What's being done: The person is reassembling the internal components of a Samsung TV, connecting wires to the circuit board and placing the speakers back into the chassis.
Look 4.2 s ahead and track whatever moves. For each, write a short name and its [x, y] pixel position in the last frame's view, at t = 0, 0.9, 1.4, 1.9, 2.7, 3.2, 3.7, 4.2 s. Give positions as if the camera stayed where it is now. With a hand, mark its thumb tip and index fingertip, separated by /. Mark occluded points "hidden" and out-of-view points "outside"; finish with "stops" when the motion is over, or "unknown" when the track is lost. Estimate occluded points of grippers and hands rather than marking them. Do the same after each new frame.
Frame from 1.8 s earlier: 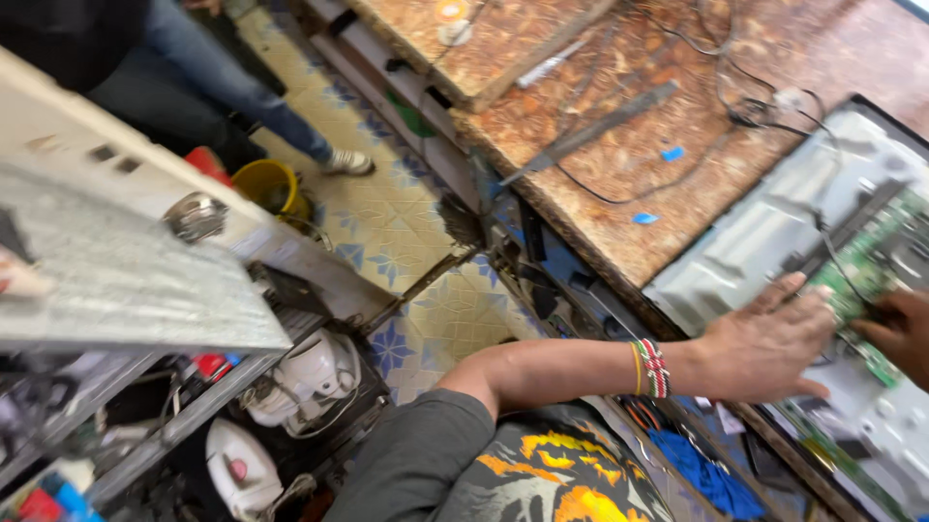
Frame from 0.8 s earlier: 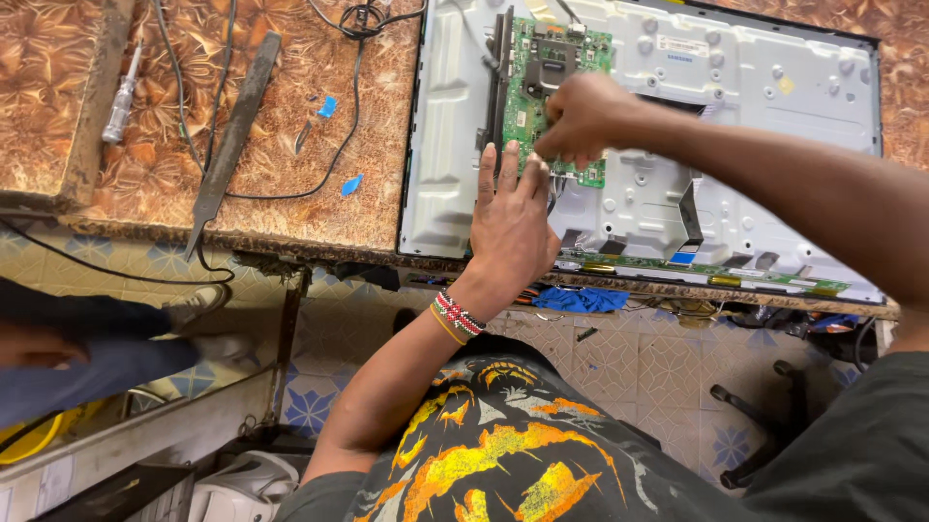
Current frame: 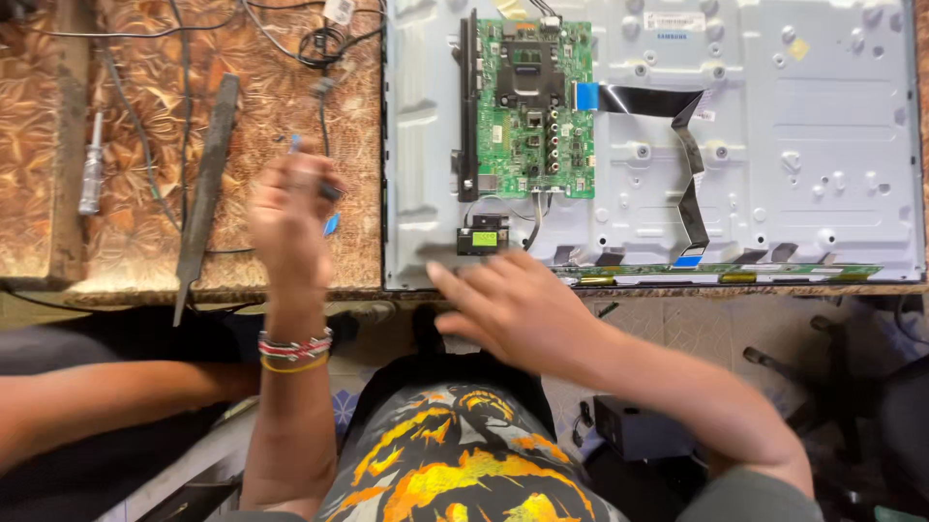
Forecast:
black power cable with barrel plug: [321, 90] [245, 88] stops
left hand: [307, 172]/[311, 160] [274, 95]/[229, 73] [302, 222]/[305, 208] [296, 231]/[301, 213] [305, 226]/[312, 210] [307, 230]/[312, 215] [334, 227]/[342, 218] [350, 218]/[362, 211]
right hand: [443, 337]/[437, 284] [633, 66]/[631, 67] [542, 41]/[557, 41] [535, 29]/[544, 30] [555, 31]/[565, 21] [555, 35]/[554, 31] unknown

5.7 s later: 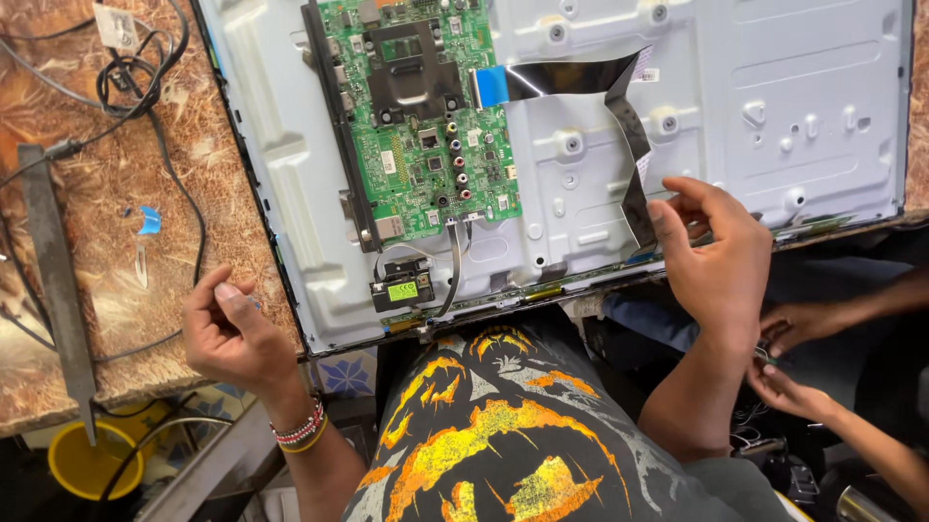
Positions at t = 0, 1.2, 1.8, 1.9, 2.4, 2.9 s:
left hand: [218, 299]/[226, 278] [219, 288]/[225, 272] [205, 298]/[211, 277] [196, 306]/[201, 286] [184, 337]/[204, 301] [191, 329]/[227, 299]
right hand: [664, 206]/[669, 190] [526, 183]/[517, 150] [517, 172]/[510, 155] [510, 176]/[505, 161] [523, 216]/[516, 181] [589, 241]/[603, 201]

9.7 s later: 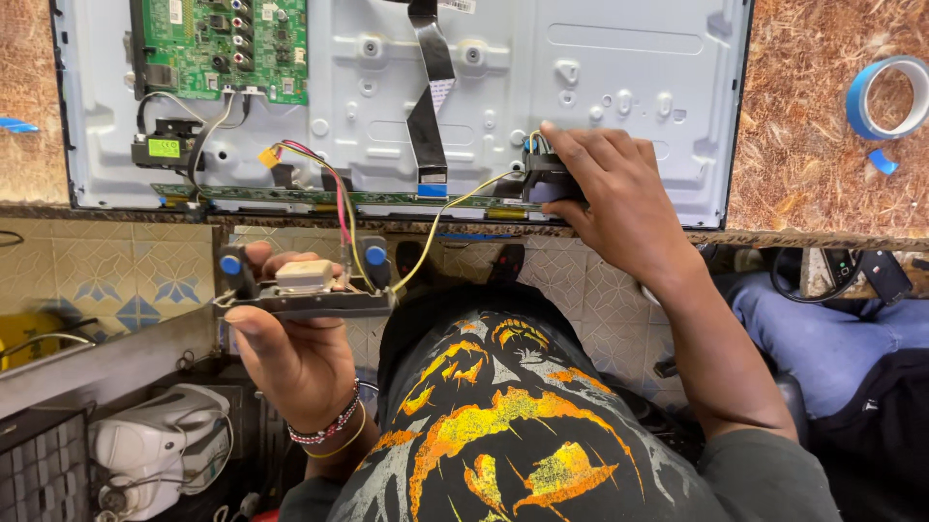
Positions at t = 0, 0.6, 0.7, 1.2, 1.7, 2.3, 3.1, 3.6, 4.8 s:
black TV speaker with blue grommets: [559, 174] [564, 176] [559, 176] [555, 186] [553, 192] [565, 189] [559, 186] [560, 184] [562, 192]
black TV speaker with blue grommets: [305, 290] [307, 292] [304, 287] [303, 279] [332, 269] [341, 275] [305, 266] [317, 263] [316, 270]
left hand: [241, 329]/[264, 259] [238, 314]/[285, 262] [236, 309]/[284, 260] [235, 299]/[278, 251] [275, 273]/[297, 226] [288, 287]/[290, 232] [250, 276]/[269, 241] [264, 268]/[283, 234] [262, 278]/[278, 242]
right hand: [549, 221]/[547, 135] [542, 221]/[535, 152] [538, 217]/[529, 148] [529, 224]/[527, 165] [556, 228]/[528, 166] [570, 211]/[538, 171] [564, 203]/[523, 171] [551, 205]/[533, 171] [594, 206]/[596, 176]

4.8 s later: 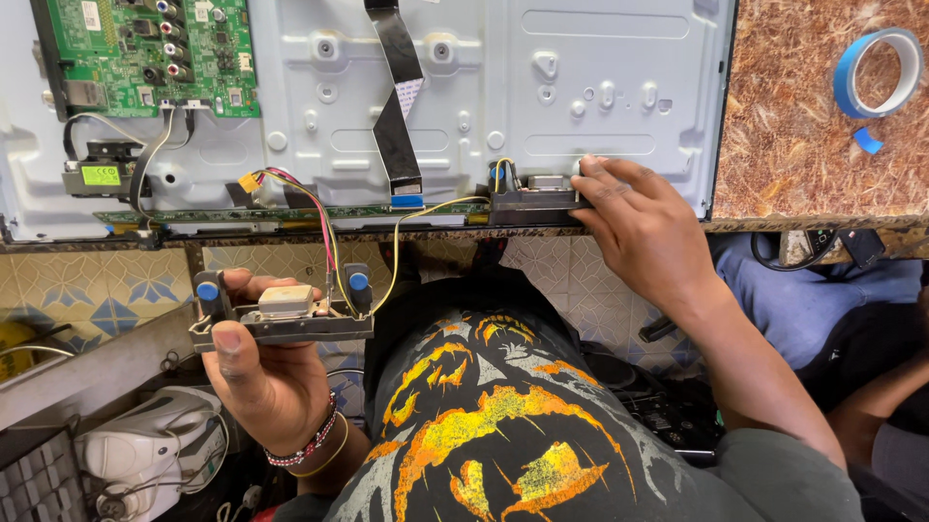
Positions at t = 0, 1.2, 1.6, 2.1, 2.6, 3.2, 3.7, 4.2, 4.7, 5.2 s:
black TV speaker with blue grommets: [286, 316] [245, 333] [189, 246] [162, 211] [151, 204] [195, 180] [196, 184] [187, 186] stops
left hand: [226, 341]/[242, 286] [219, 366]/[207, 298] [143, 293]/[161, 223] [157, 244]/[112, 199] [126, 233]/[72, 206] [171, 204]/[131, 162] [157, 224]/[127, 179] [152, 213]/[125, 178] stops
right hand: [576, 216]/[576, 185] [292, 355]/[261, 325] [225, 260]/[192, 223] [214, 213]/[175, 188] [207, 210]/[171, 185] [196, 73]/[176, 36] [205, 40]/[210, 28] [264, 66]/[268, 58] [254, 62]/[260, 55] [242, 59]/[246, 56]

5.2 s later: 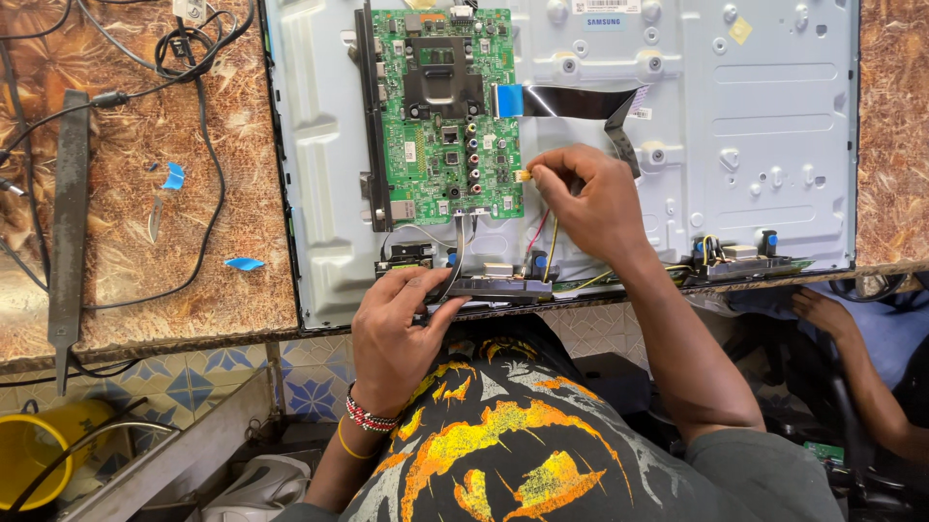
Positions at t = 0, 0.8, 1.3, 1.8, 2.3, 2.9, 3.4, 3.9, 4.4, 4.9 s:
black TV speaker with blue grommets: [496, 283] [499, 283] [500, 283] [509, 291] [514, 292] [499, 294] [499, 296] [496, 285] [488, 283] [488, 283]
left hand: [462, 303]/[449, 275] [465, 303]/[450, 276] [464, 304]/[450, 276] [461, 307]/[448, 282] [464, 313]/[445, 276] [453, 311]/[445, 273] [456, 315]/[448, 276] [447, 311]/[435, 263] [275, 304]/[317, 291] outside/[15, 223]
right hand: [533, 181]/[532, 178] [519, 186]/[532, 183] [534, 311]/[552, 266] [540, 302]/[543, 273] [546, 298]/[540, 272] [533, 301]/[530, 270] [533, 304]/[532, 271] [540, 306]/[541, 267] [578, 256]/[582, 244] [581, 269]/[575, 280]

